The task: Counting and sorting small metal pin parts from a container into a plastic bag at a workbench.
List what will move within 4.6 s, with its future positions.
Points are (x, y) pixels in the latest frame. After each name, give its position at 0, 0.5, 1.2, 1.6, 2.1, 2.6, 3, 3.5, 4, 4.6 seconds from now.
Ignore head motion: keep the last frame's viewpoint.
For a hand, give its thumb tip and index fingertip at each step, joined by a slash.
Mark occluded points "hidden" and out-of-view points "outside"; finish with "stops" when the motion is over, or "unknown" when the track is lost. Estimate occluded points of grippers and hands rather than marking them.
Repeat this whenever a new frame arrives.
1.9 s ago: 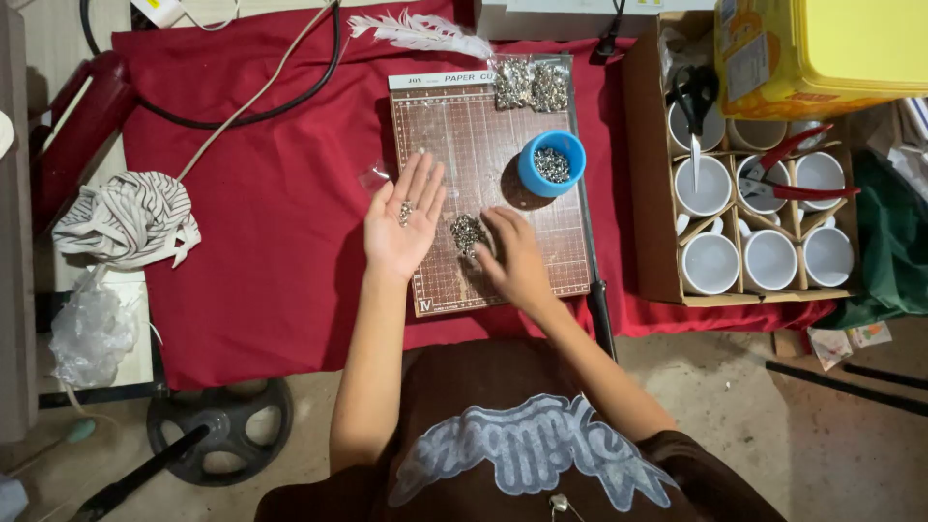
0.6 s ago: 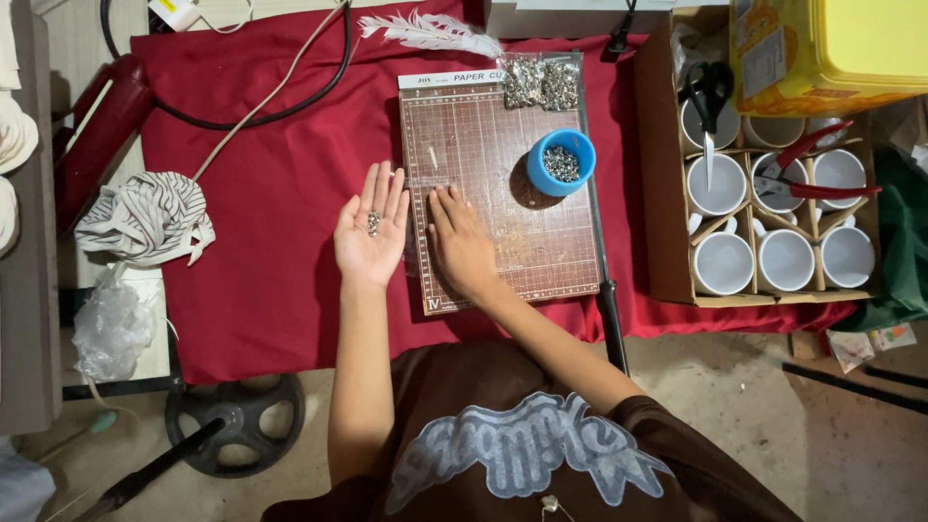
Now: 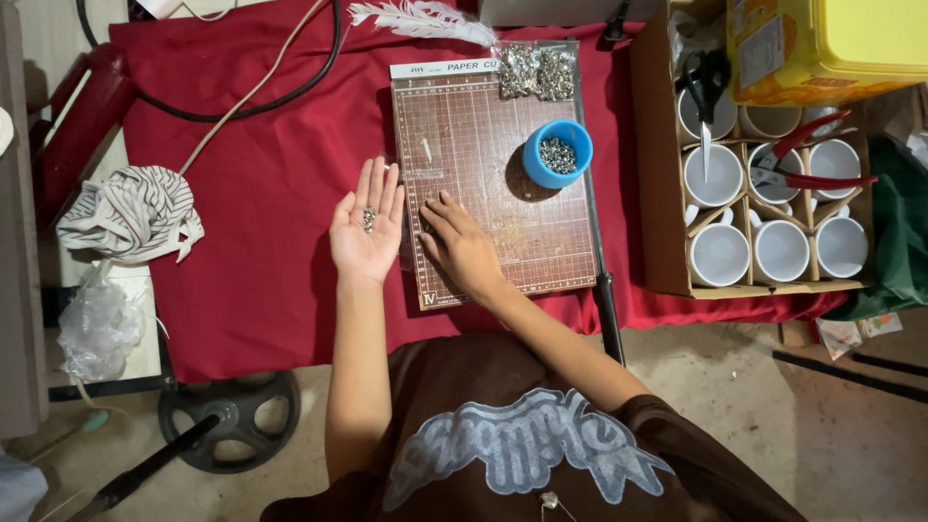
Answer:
small handful of metal pin parts: (368, 219) (366, 220) (359, 235) (458, 255) (496, 279) (533, 303) (524, 261) (483, 196) (496, 187) (490, 205)
left hand: (353, 192)/(369, 159) (351, 193)/(365, 161) (340, 207)/(358, 175) (459, 240)/(472, 191) (513, 262)/(545, 225) (527, 275)/(555, 240) (517, 232)/(549, 201) (474, 165)/(506, 134) (470, 144)/(526, 125) (479, 160)/(511, 134)
right hand: (424, 236)/(425, 207) (432, 228)/(432, 219) (570, 216)/(567, 206) (569, 254)/(564, 244) (550, 301)/(533, 289) (563, 312)/(553, 302) (583, 236)/(585, 222) (550, 227)/(543, 204) (512, 190)/(522, 174) (564, 200)/(563, 197)

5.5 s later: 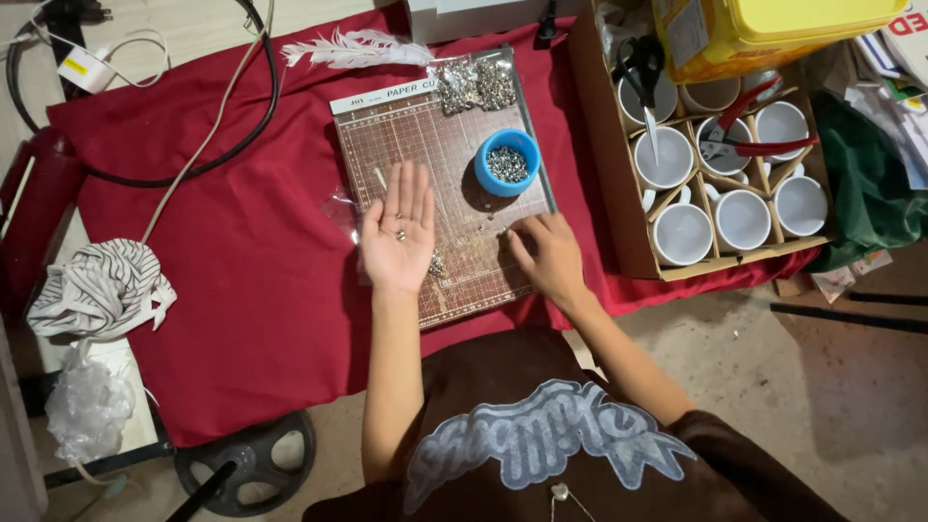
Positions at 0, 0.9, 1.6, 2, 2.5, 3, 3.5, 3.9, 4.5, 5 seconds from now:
small handful of metal pin parts: (400, 232) (454, 219) (443, 217) (436, 217) hidden hidden hidden hidden hidden hidden
larger handful of metal pin parts: hidden hidden hidden hidden hidden hidden hidden (508, 164) (461, 168) (433, 203)
left hand: (377, 199)/(396, 164) (414, 189)/(473, 165) (416, 195)/(473, 173) (389, 199)/(447, 174) (397, 201)/(442, 173) (386, 204)/(419, 177) (426, 197)/(449, 177) (448, 197)/(421, 141) (437, 159)/(464, 152) (428, 168)/(454, 143)
right hand: (512, 236)/(518, 230) (468, 236)/(471, 221) (460, 247)/(464, 225) (487, 243)/(490, 229) (486, 235)/(491, 230) (508, 178)/(505, 162) (511, 169)/(504, 166) (520, 162)/(509, 159) (456, 184)/(444, 168) (451, 205)/(420, 196)

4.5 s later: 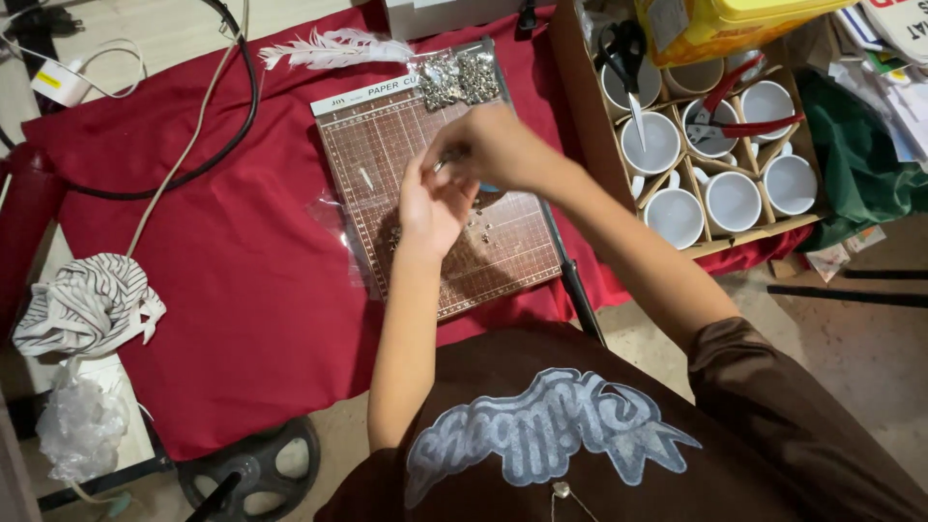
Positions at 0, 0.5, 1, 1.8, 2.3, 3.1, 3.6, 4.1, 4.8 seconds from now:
larger handful of metal pin parts: (447, 157) (420, 194) (425, 195) (409, 201) (428, 201) (419, 204) (439, 200) (441, 201) (421, 198)
left hand: (423, 150)/(450, 142) (413, 158)/(438, 132) (418, 162)/(443, 141) (400, 169)/(416, 146) (418, 171)/(445, 146) (411, 177)/(431, 150) (427, 174)/(456, 145) (428, 172)/(455, 143) (407, 171)/(429, 141)
right hand: (443, 174)/(430, 158) (437, 195)/(406, 187) (439, 187)/(420, 165) (480, 218)/(475, 196) (460, 212)/(460, 197) (482, 220)/(486, 208) (443, 227)/(452, 211) (452, 222)/(463, 211) (492, 208)/(496, 198)

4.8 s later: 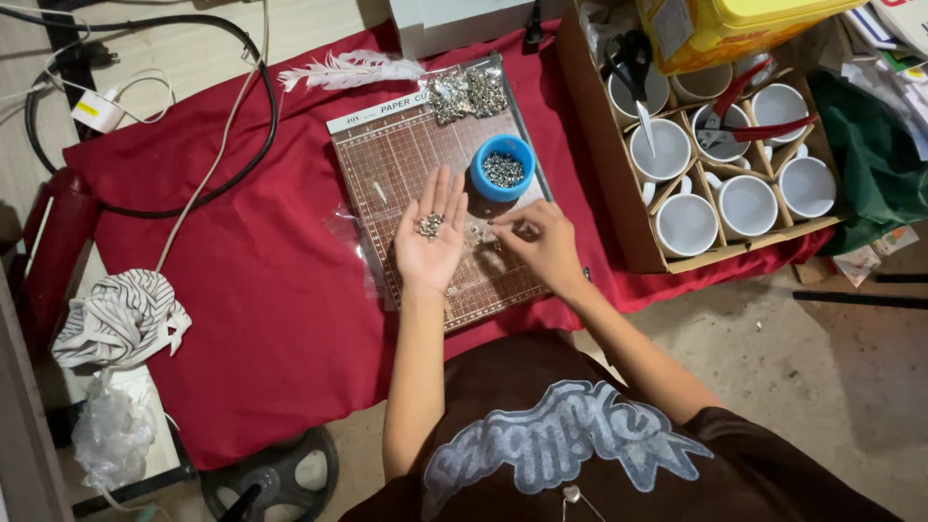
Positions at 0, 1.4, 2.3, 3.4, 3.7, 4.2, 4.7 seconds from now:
right hand: (498, 232)/(502, 221) (499, 232)/(499, 225) (489, 219)/(492, 209) (498, 245)/(500, 234) (481, 238)/(480, 222) (466, 240)/(472, 228) (463, 242)/(469, 228)

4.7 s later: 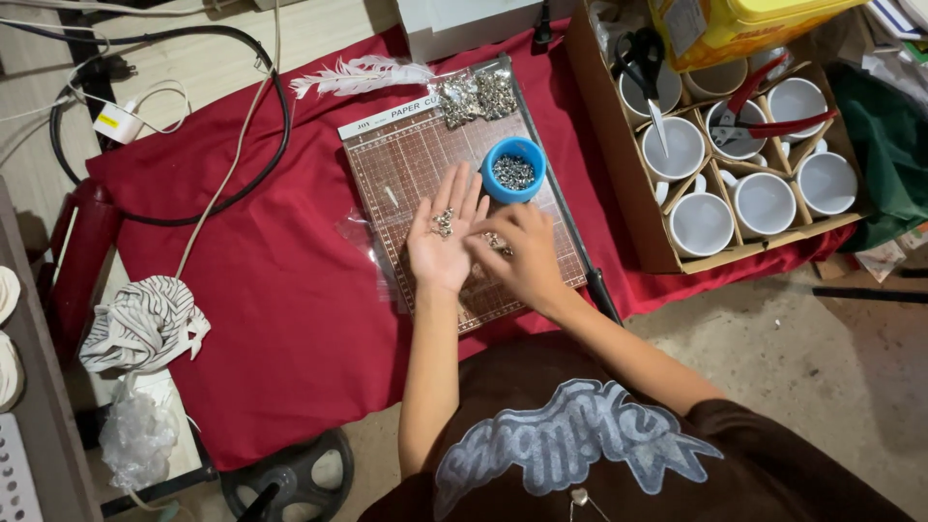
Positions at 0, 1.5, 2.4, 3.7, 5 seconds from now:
larger handful of metal pin parts: (442, 222) (460, 229) (436, 227) (446, 226) (457, 226)
left hand: (424, 198)/(453, 166) (447, 202)/(480, 173) (418, 205)/(447, 173) (431, 202)/(458, 173) (437, 203)/(472, 171)
right hand: (472, 243)/(478, 229) (469, 254)/(478, 234) (520, 240)/(520, 231) (509, 256)/(513, 244) (481, 242)/(484, 223)

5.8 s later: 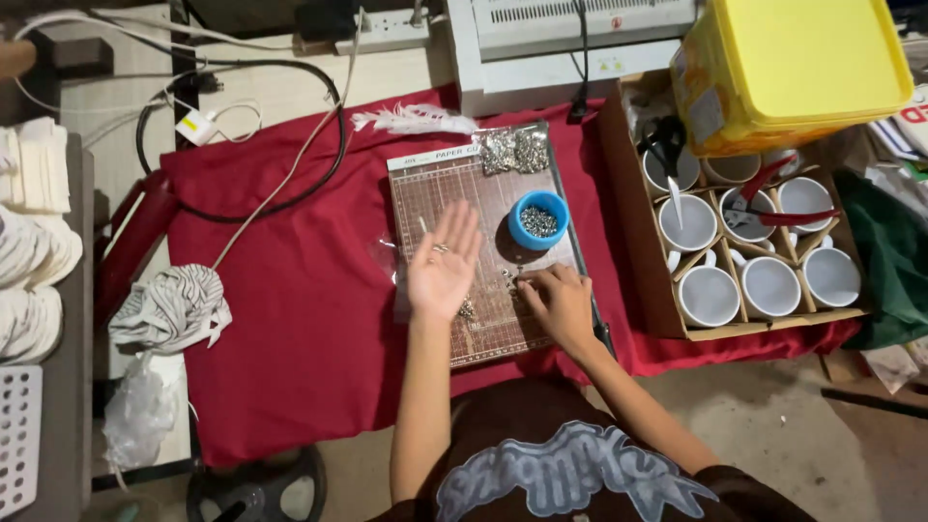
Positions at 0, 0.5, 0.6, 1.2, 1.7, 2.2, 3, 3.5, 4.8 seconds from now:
larger handful of metal pin parts: (441, 249) (382, 251) (385, 249) (409, 248) (462, 245) stops
left hand: (430, 226)/(456, 201) (366, 236)/(385, 204) (368, 234)/(389, 202) (394, 230)/(416, 202) (436, 224)/(483, 202) (454, 230)/(487, 205) stops
right hand: (524, 288)/(526, 280) (472, 268)/(464, 254) (458, 268)/(450, 257) (523, 283)/(518, 271) (468, 274)/(473, 256) (475, 257)/(481, 246) (485, 263)/(489, 247) (506, 255)/(509, 246) (526, 272)/(530, 261)

